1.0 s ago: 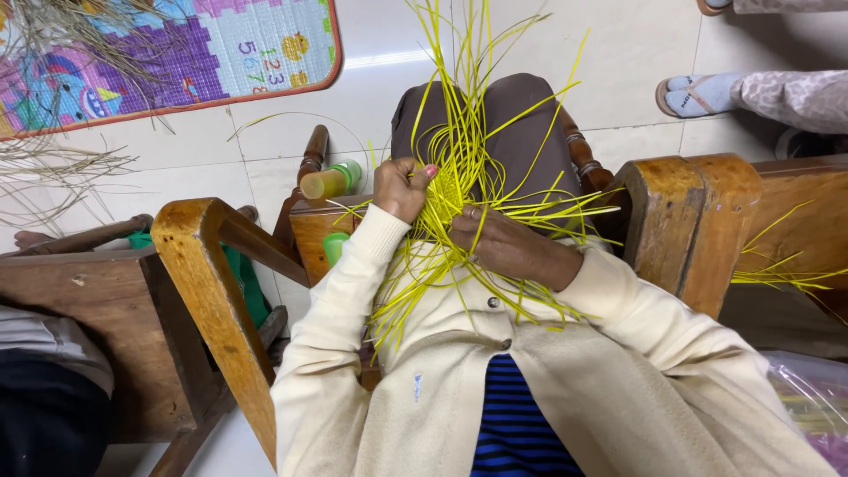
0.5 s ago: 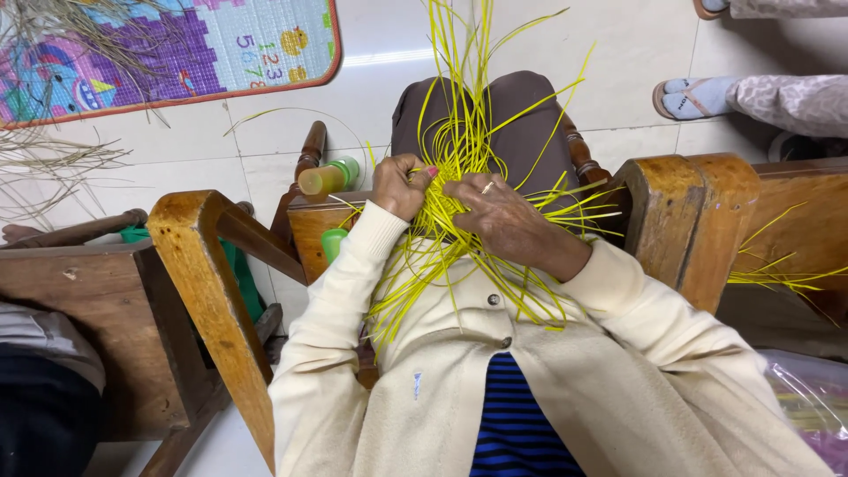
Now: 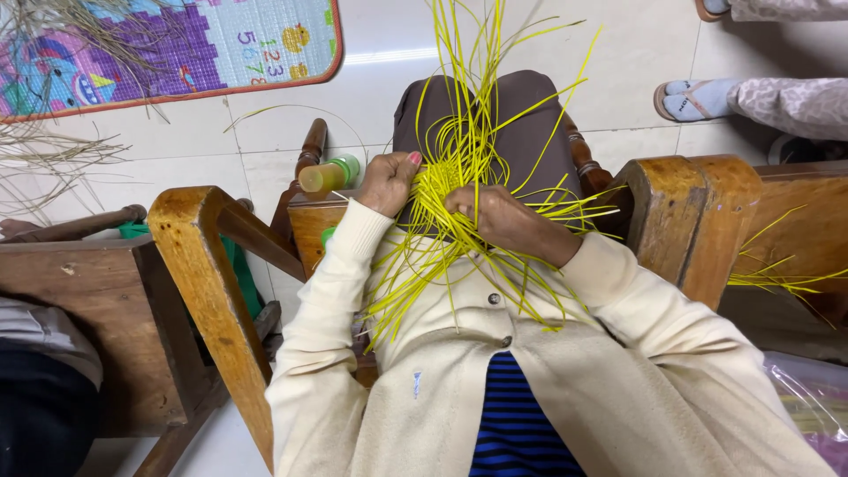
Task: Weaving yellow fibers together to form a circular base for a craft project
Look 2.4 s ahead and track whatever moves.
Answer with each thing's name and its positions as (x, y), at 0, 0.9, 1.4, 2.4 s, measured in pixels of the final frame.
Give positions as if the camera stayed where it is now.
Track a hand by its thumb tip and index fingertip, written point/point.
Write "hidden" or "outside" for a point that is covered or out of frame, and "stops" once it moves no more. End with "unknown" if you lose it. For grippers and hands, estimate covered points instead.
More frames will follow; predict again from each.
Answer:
left hand: (414, 157)/(417, 182) (407, 179)/(414, 185) (391, 174)/(385, 162) (422, 199)/(418, 190)
right hand: (460, 205)/(446, 212) (421, 171)/(405, 165) (429, 161)/(417, 148) (447, 183)/(435, 182)

